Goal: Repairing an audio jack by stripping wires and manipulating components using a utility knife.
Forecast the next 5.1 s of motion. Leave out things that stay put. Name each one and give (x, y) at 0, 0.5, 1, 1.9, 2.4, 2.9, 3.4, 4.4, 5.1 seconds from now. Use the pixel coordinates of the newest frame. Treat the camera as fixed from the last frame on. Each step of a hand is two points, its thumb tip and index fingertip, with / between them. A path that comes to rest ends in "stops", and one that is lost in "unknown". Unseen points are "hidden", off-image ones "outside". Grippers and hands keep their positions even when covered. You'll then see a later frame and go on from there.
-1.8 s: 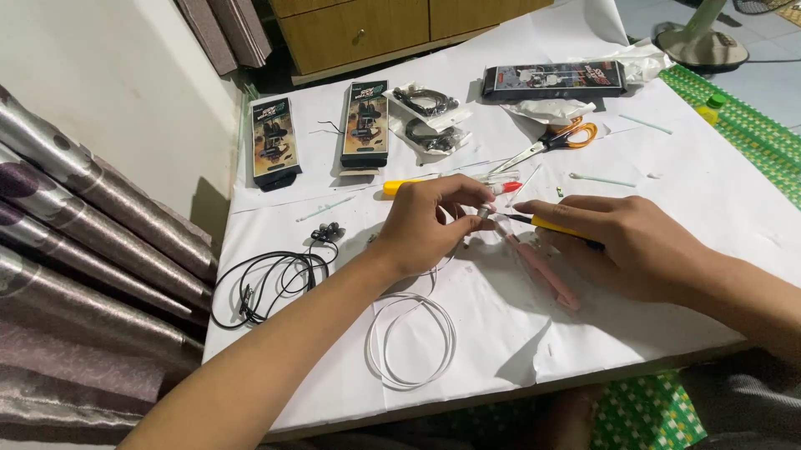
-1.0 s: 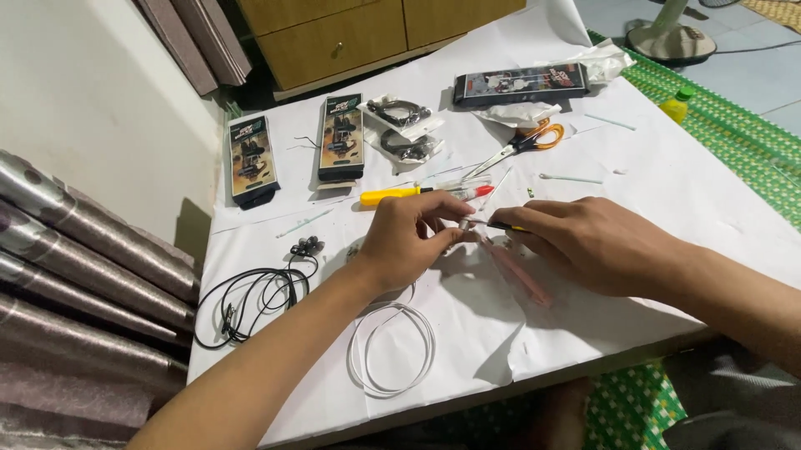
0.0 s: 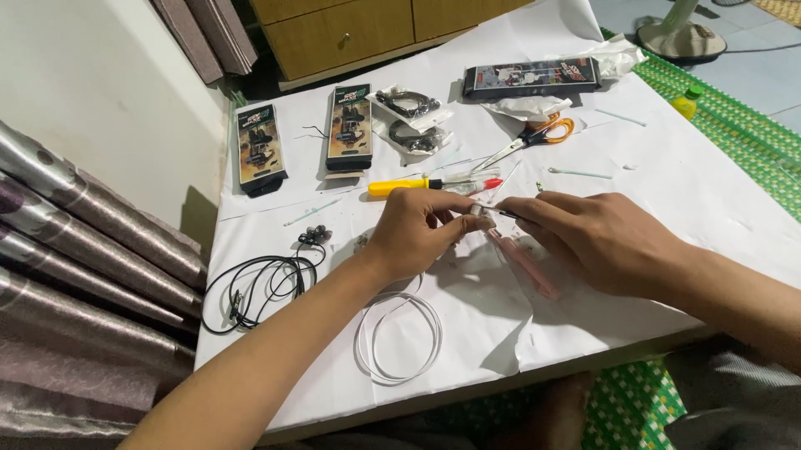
yellow and black utility knife: (513, 215) (509, 221) (510, 221) (514, 214) (503, 213) (498, 220) (508, 224) stops
white wired earphones: (400, 299) (402, 301) (403, 300) (400, 300) (400, 306) (410, 313) (407, 314) (414, 311) (413, 311)
left hand: (483, 226)/(487, 216) (481, 224)/(493, 224) (484, 226)/(492, 230) (478, 211)/(485, 218) (473, 194)/(484, 220) (462, 191)/(481, 231) (455, 188)/(474, 222) (454, 184)/(483, 203) (454, 184)/(483, 203)
right hand: (530, 237)/(506, 204) (527, 236)/(514, 222) (528, 231)/(514, 229) (516, 228)/(531, 219) (500, 245)/(507, 200) (493, 240)/(502, 201) (502, 248)/(504, 193) (499, 241)/(514, 221) (499, 243)/(517, 230)

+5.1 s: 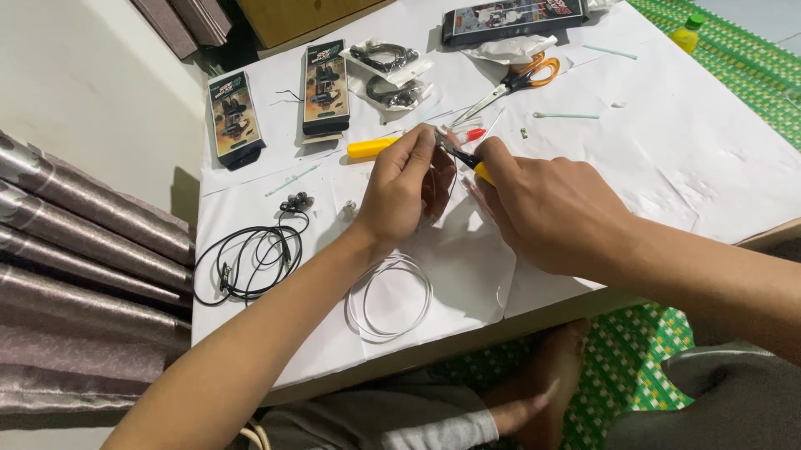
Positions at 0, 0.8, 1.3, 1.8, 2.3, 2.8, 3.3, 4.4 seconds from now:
yellow and black utility knife: (483, 171) (483, 175) (504, 178) (508, 173) (520, 171) (530, 164) (552, 161) (605, 159)
left hand: (428, 129)/(461, 147) (430, 130)/(450, 163) (433, 128)/(450, 167) (428, 129)/(449, 163) (430, 125)/(445, 171) (437, 137)/(435, 170) (424, 153)/(408, 135) (481, 156)/(482, 139)
right hand: (479, 188)/(498, 173) (485, 199)/(484, 159) (499, 214)/(512, 187) (518, 212)/(524, 185) (532, 197)/(526, 173) (543, 191)/(539, 170) (558, 187)/(554, 167) (602, 182)/(608, 201)

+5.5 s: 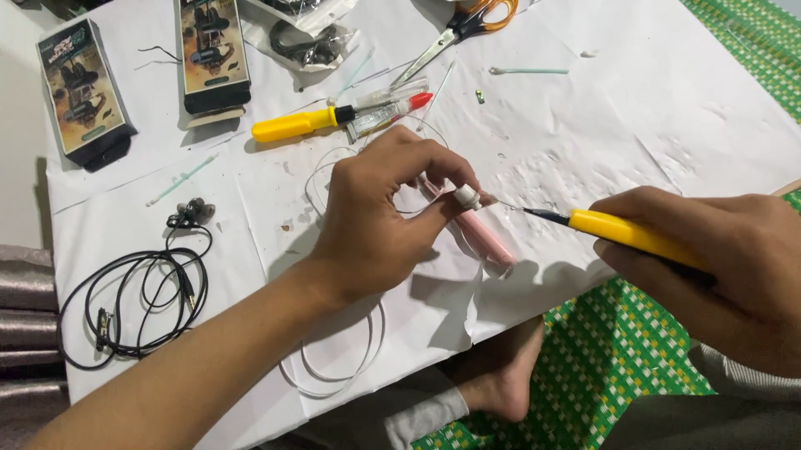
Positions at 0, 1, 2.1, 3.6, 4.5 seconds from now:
yellow and black utility knife: (626, 235) (595, 230) (573, 198) (573, 230) (547, 224)
white wired earphones: (357, 318) (356, 325) (337, 328) (344, 329) (346, 324)
left hand: (459, 205)/(471, 190) (471, 207)/(457, 208) (453, 196)/(436, 202) (441, 195)/(442, 203) (441, 196)/(453, 188)
right hand: (624, 266)/(591, 226) (603, 263)/(572, 229) (596, 256)/(551, 201) (594, 274)/(552, 215) (563, 271)/(528, 214)

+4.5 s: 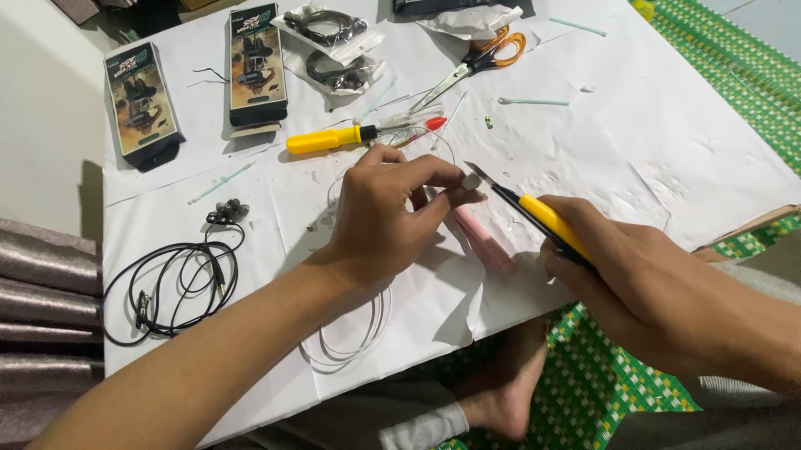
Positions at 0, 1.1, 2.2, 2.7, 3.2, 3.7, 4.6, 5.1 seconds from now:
yellow and black utility knife: (548, 224) (617, 259) (548, 225) (554, 226) (553, 233) (545, 233) (541, 231) (530, 226)
left hand: (454, 195)/(466, 187) (439, 150)/(425, 188) (485, 198)/(457, 193) (491, 193)/(458, 193) (491, 194)/(459, 196) (477, 190)/(466, 177) (450, 161)/(463, 152) (440, 151)/(442, 163)
right hand: (562, 266)/(531, 216) (628, 286)/(601, 264) (575, 225)/(559, 284) (580, 224)/(560, 282) (567, 237)/(559, 290) (550, 240)/(536, 284) (535, 260)/(539, 266) (521, 257)/(543, 253)

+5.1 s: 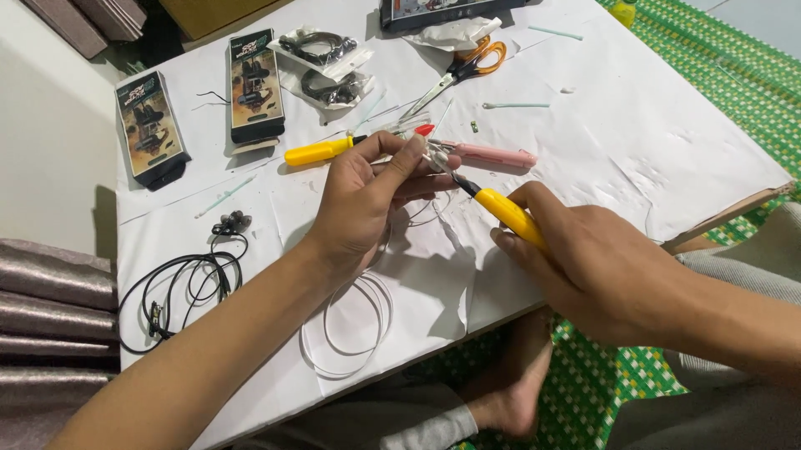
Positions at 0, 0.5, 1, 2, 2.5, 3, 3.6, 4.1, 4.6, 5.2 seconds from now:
yellow and black utility knife: (509, 215) (509, 206) (518, 212) (515, 215) (545, 195) (533, 202) (538, 201) (528, 198) (549, 191) (552, 190)
left hand: (418, 148)/(422, 159) (411, 144)/(436, 136) (438, 186)/(444, 152) (434, 209)/(456, 153) (431, 201)/(450, 167) (431, 213)/(455, 185) (432, 209)/(456, 185) (447, 206)/(452, 178) (449, 204)/(452, 174) (439, 196)/(444, 164)
right hand: (502, 244)/(523, 240) (501, 237)/(520, 231) (512, 241)/(524, 246) (507, 242)/(522, 253) (540, 215)/(516, 202) (536, 222)/(509, 206) (536, 219)/(522, 205) (533, 216)/(524, 195) (552, 210)/(537, 187) (556, 215)/(541, 188)

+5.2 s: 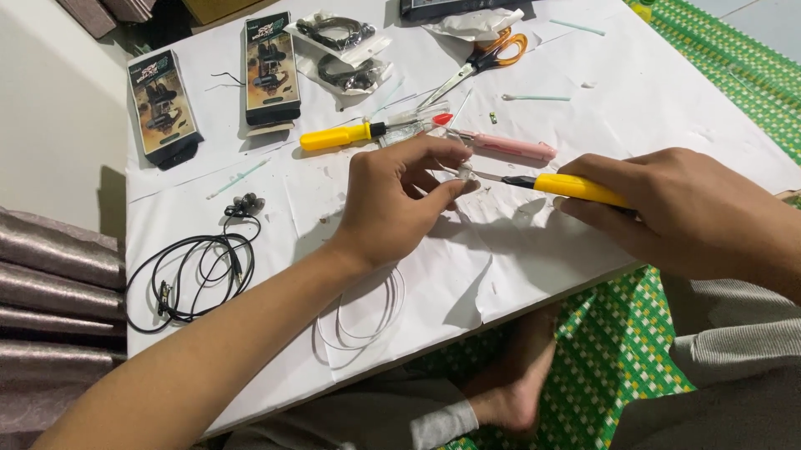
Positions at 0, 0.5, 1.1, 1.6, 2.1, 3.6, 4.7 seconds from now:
yellow and black utility knife: (574, 188) (574, 188) (572, 190) (574, 189) (567, 193) (586, 155) (623, 176)
white wired earphones: (376, 279) (376, 279) (380, 282) (381, 283) (381, 282) (378, 291) (376, 303)
left hand: (464, 188)/(471, 155) (469, 187)/(471, 157) (462, 187)/(471, 156) (462, 187)/(470, 154) (461, 187)/(471, 159) (466, 172)/(439, 189) (477, 223)/(481, 217)
right hand: (578, 212)/(563, 185) (577, 212)/(562, 196) (574, 213)/(559, 195) (576, 210)/(554, 191) (568, 217)/(553, 208) (580, 185)/(576, 195) (613, 199)/(609, 214)

